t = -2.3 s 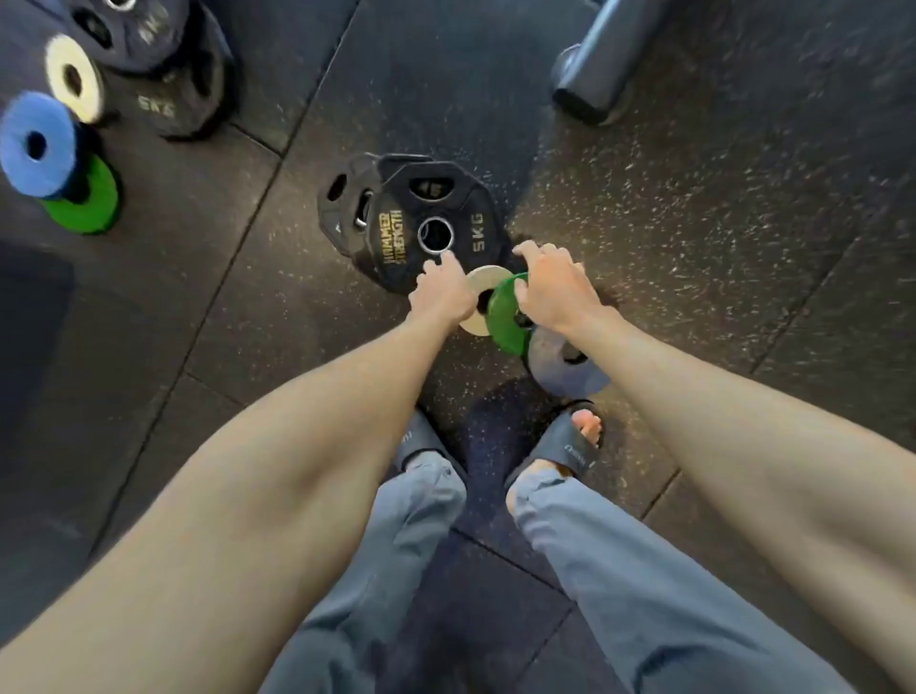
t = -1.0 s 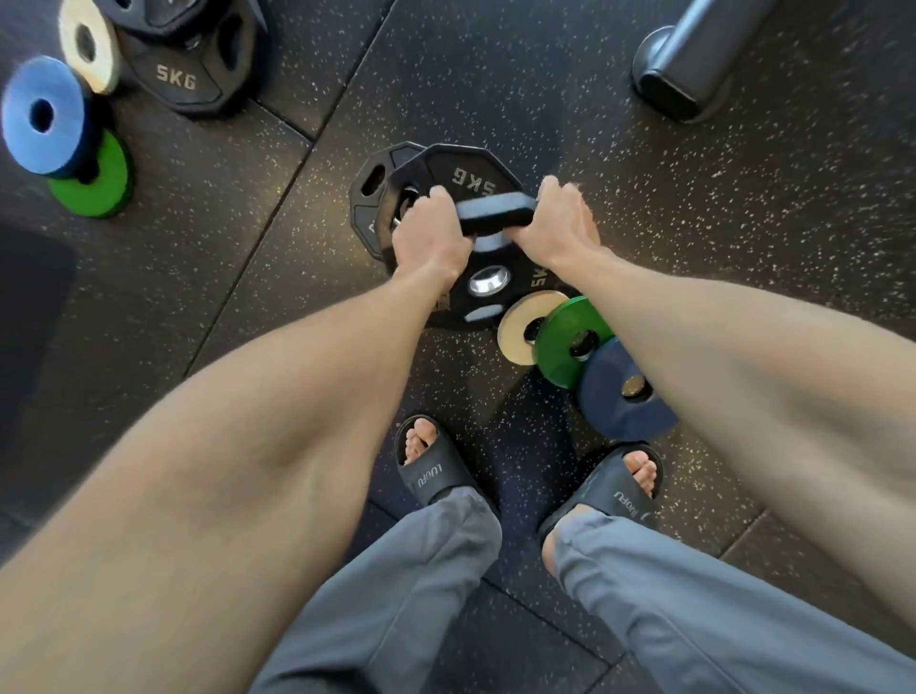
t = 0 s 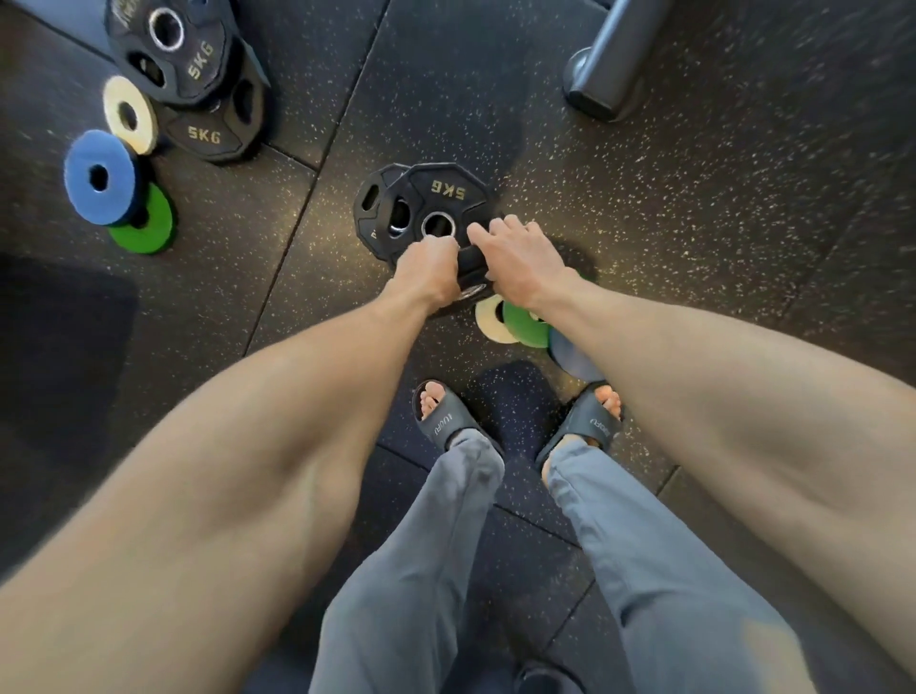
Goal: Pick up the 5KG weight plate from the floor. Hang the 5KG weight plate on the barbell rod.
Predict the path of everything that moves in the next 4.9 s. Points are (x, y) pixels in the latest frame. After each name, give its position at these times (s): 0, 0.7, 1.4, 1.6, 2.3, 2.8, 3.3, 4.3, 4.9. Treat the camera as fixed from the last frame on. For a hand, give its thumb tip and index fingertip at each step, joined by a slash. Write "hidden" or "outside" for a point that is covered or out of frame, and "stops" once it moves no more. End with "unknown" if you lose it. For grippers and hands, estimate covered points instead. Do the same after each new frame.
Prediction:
right hand: (499, 271)/(483, 230) outside unknown

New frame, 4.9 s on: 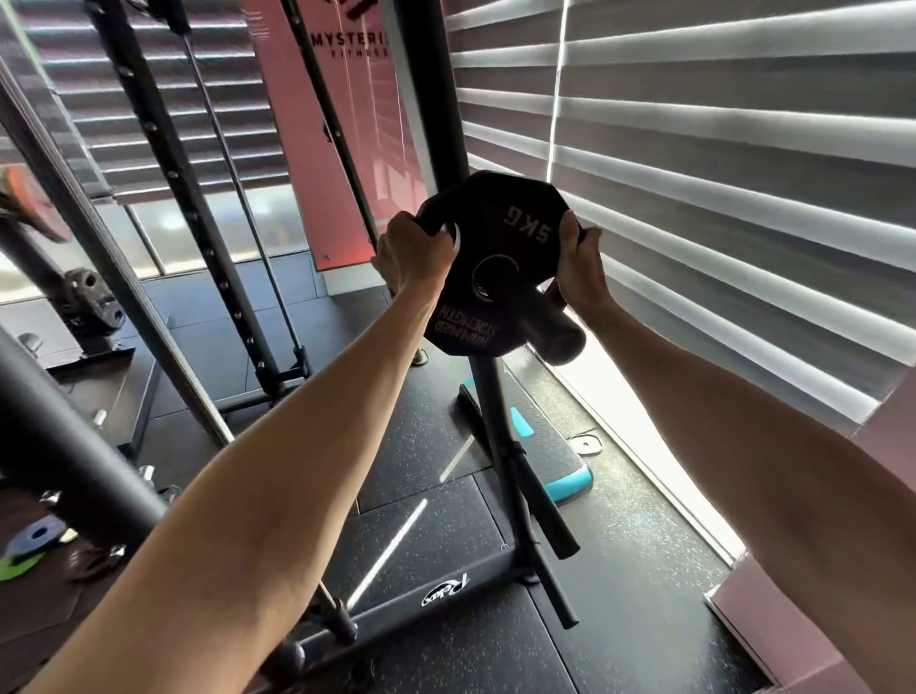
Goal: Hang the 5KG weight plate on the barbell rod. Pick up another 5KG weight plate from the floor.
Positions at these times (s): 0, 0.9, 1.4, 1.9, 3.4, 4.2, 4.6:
left hand: (436, 236)/(429, 233) (322, 336)/(325, 337) outside outside outside outside outside
right hand: (562, 206)/(563, 241) (349, 276)/(357, 272) outside outside outside outside outside

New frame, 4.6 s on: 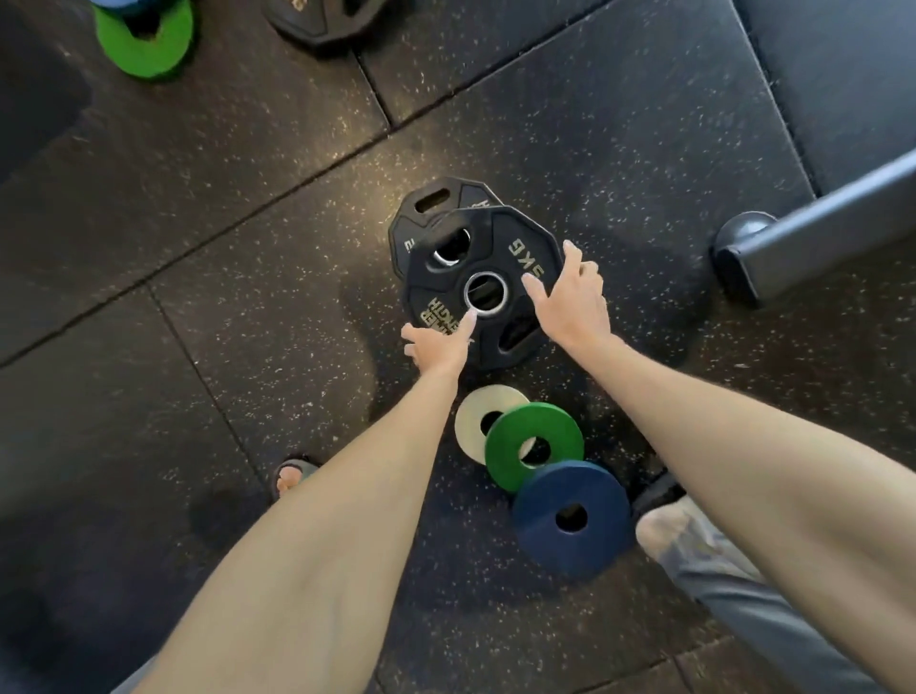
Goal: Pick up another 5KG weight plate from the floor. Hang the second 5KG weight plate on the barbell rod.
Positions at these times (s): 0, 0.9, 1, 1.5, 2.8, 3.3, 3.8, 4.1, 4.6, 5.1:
black 5KG weight plate: (485, 292) (530, 311) (580, 321) hidden hidden hidden hidden hidden hidden hidden
left hand: (473, 313)/(410, 330) (487, 309)/(374, 326) (517, 317)/(333, 321) unknown
right hand: (530, 276)/(571, 247) (635, 206)/(685, 240) (813, 146)/(839, 227) unknown

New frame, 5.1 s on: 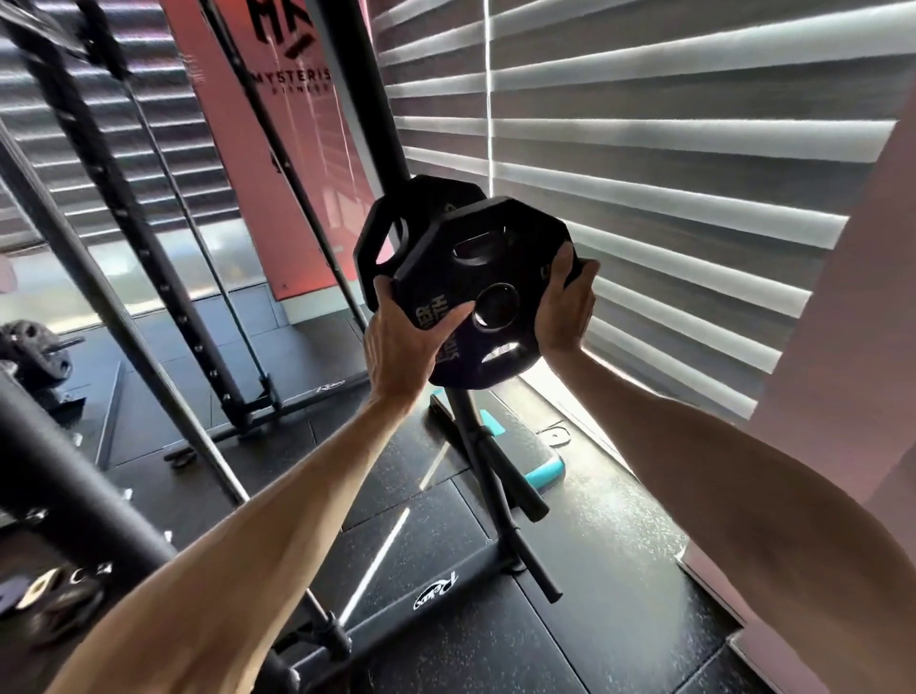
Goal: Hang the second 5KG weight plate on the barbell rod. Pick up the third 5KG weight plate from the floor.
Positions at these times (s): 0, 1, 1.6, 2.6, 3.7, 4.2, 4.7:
black 5KG weight plate: (492, 302) (451, 271) hidden hidden hidden hidden hidden
left hand: (471, 300)/(406, 272) (413, 308)/(360, 294) outside outside outside outside outside
right hand: (563, 249)/(560, 274) (509, 291)/(508, 307) (254, 607)/(274, 621) outside outside outside outside

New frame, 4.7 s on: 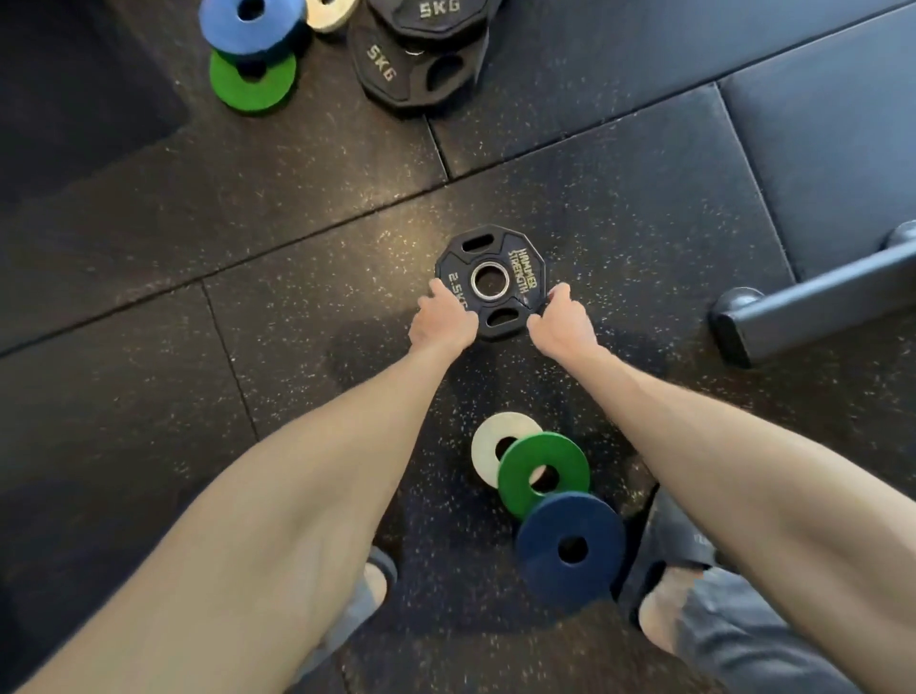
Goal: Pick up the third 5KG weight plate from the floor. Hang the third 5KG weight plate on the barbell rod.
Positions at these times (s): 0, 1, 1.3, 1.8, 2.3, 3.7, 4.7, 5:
black 2.5KG weight plate: (490, 280) (498, 287) (650, 269) hidden hidden hidden hidden hidden
left hand: (468, 313)/(435, 291) (489, 291)/(407, 259) unknown
right hand: (534, 316)/(555, 299) (514, 293)/(602, 253) unknown

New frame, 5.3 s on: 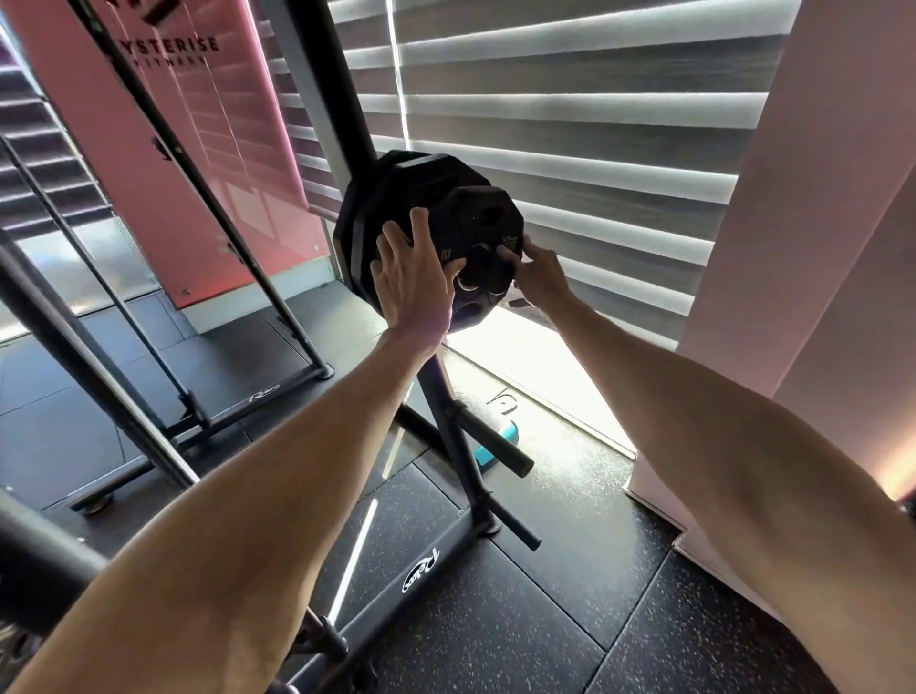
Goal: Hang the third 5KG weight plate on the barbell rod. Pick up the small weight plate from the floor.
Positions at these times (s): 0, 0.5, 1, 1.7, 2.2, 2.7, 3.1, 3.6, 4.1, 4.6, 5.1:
left hand: (459, 261)/(419, 217) (391, 353)/(364, 338) outside outside outside outside outside outside outside outside outside
right hand: (497, 250)/(504, 243) (455, 389)/(455, 404) outside outside outside outside outside outside outside outside outside

